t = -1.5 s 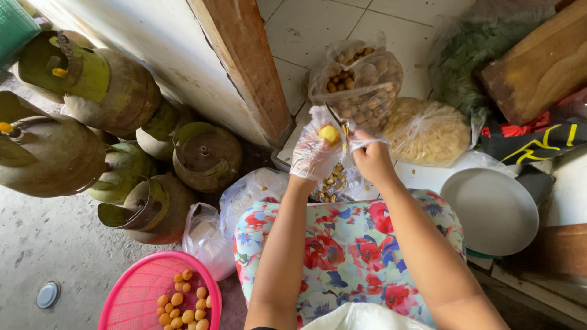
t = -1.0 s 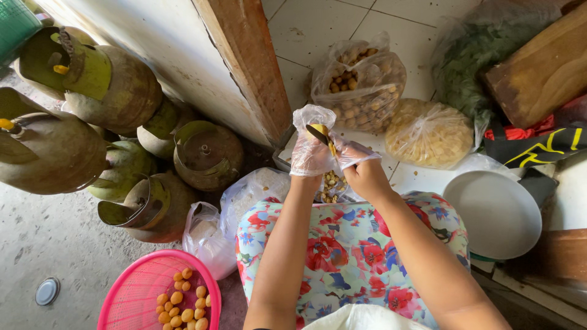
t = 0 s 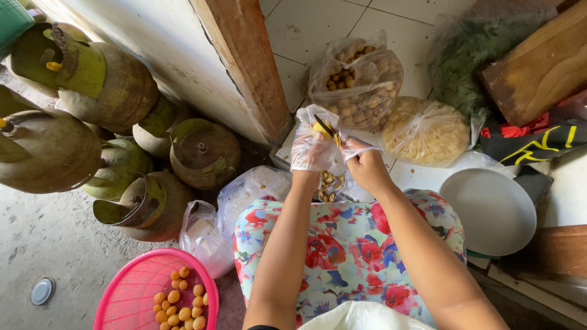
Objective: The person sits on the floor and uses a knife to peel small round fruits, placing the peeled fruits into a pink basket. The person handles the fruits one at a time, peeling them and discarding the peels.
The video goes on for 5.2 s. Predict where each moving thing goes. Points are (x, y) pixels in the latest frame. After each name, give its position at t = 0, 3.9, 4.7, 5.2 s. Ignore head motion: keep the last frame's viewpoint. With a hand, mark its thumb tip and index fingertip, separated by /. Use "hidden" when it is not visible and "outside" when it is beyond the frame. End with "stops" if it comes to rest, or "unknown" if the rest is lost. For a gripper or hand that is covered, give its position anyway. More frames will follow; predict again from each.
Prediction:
small dark-bladed knife: (329, 130) hidden (380, 124) (384, 127)
left hand: (321, 136)/(323, 134) (271, 147)/(242, 136) (318, 114)/(317, 106) (325, 118)/(325, 114)
right hand: (344, 150)/(339, 142) (372, 137)/(375, 142) (394, 139)/(388, 135) (395, 138)/(388, 138)

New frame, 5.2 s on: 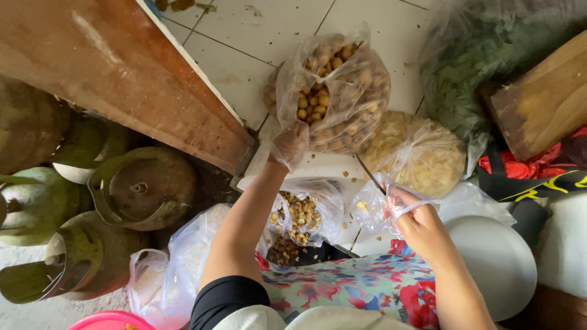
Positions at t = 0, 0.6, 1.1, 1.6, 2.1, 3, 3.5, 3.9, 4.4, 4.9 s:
small dark-bladed knife: (374, 181) (371, 187) (373, 190) (371, 188) (353, 196) (274, 245) (262, 261) (253, 283) (258, 265) (271, 246)
small round yellow-brown fruit: hidden hidden hidden (298, 87) (298, 154) (286, 236) (268, 220) (270, 222) (277, 218) (273, 218)
left hand: (300, 137)/(300, 130) (284, 100)/(290, 89) (294, 96)/(293, 88) (304, 94)/(295, 84) (277, 148)/(295, 141) (283, 229)/(284, 223) (279, 224)/(277, 212) (249, 218)/(272, 217) (263, 212)/(275, 209) (255, 216)/(272, 208)
right hand: (390, 201)/(379, 196) (388, 210)/(378, 203) (389, 210)/(381, 205) (388, 210)/(381, 202) (368, 228)/(360, 219) (305, 272)/(290, 245) (300, 284)/(290, 269) (289, 301)/(269, 284) (292, 284)/(269, 262) (301, 273)/(285, 249)

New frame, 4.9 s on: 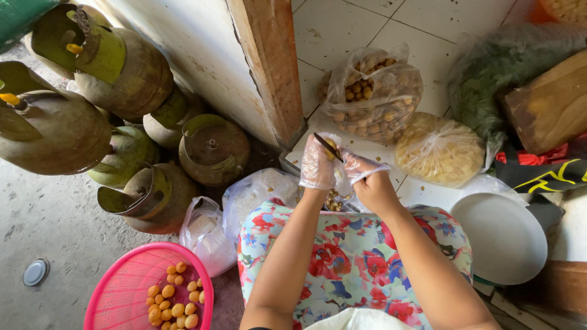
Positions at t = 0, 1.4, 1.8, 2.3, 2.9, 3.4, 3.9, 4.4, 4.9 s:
small dark-bladed knife: (333, 151) (330, 158) (331, 157) (347, 142) (331, 157) (339, 147) (329, 152) (335, 148) (338, 143)
small round yellow-brown fruit: (329, 147) (331, 148) (331, 148) (349, 160) (331, 150) (340, 151) (333, 141) (337, 150) (338, 153)
left hand: (319, 141)/(328, 142) (317, 138)/(330, 144) (317, 136)/(328, 146) (350, 152)/(353, 147) (316, 140)/(325, 145) (341, 151)/(338, 138) (318, 131)/(332, 137) (326, 135)/(334, 142) (343, 151)/(338, 144)
right hand: (351, 172)/(342, 154) (352, 176)/(342, 157) (352, 176)/(342, 156) (360, 164)/(353, 145) (353, 175)/(343, 156) (357, 167)/(348, 145) (350, 172)/(340, 148) (354, 167)/(346, 146) (352, 163)/(346, 144)

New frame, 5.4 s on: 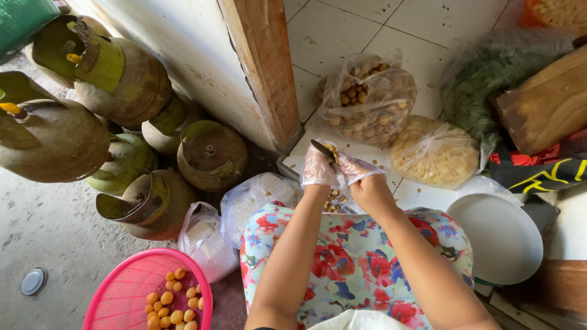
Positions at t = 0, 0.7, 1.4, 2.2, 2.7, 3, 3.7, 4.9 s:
left hand: (321, 142)/(328, 147) (314, 139)/(326, 146) (342, 154)/(332, 144) (333, 156)/(323, 149) (327, 162)/(328, 149) (332, 168)/(325, 151) (319, 145)/(325, 150) (332, 151)/(331, 148)

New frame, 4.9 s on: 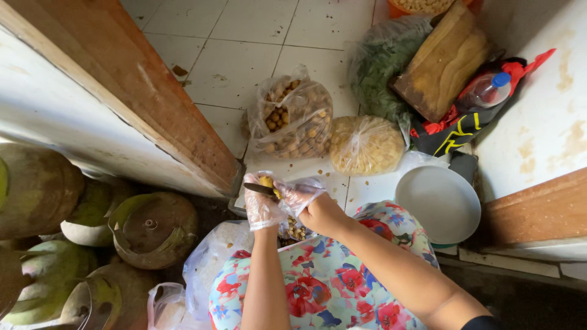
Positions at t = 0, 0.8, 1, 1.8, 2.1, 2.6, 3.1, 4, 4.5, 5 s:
small dark-bladed knife: (266, 191) (266, 190) (268, 186) (272, 179) (267, 182) (275, 168) (275, 172) (265, 185) (275, 172) (266, 185)
small round yellow-brown fruit: (266, 182) (266, 184) (268, 184) (273, 176) (271, 173) (281, 179) (279, 180) (269, 175) (282, 179) (272, 176)
left hand: (272, 180)/(269, 178) (257, 177)/(265, 180) (263, 178)/(268, 181) (256, 166)/(272, 168) (266, 169)/(274, 171) (267, 168)/(277, 167) (268, 170)/(280, 171) (275, 174)/(268, 170) (286, 177)/(277, 165) (283, 178)/(271, 172)
right hand: (296, 203)/(278, 186) (294, 202)/(277, 186) (295, 200)/(279, 185) (293, 190)/(284, 177) (291, 193)/(276, 177) (297, 186)/(287, 175) (296, 187)/(284, 172) (291, 196)/(275, 181) (297, 185)/(284, 171) (292, 197)/(277, 182)

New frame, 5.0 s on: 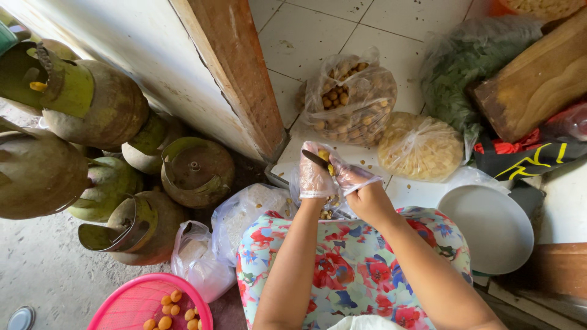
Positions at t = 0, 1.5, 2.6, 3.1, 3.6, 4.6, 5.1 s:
left hand: (333, 161)/(324, 151) (318, 144)/(330, 151) (334, 154)/(327, 150) (325, 150)/(325, 152) (305, 147)/(319, 149) (313, 143)/(322, 148) (306, 142)/(318, 149)
right hand: (343, 181)/(333, 162) (344, 174)/(338, 160) (346, 178)/(337, 165) (346, 177)/(336, 163) (343, 176)/(339, 174) (343, 174)/(334, 156) (342, 176)/(332, 158)

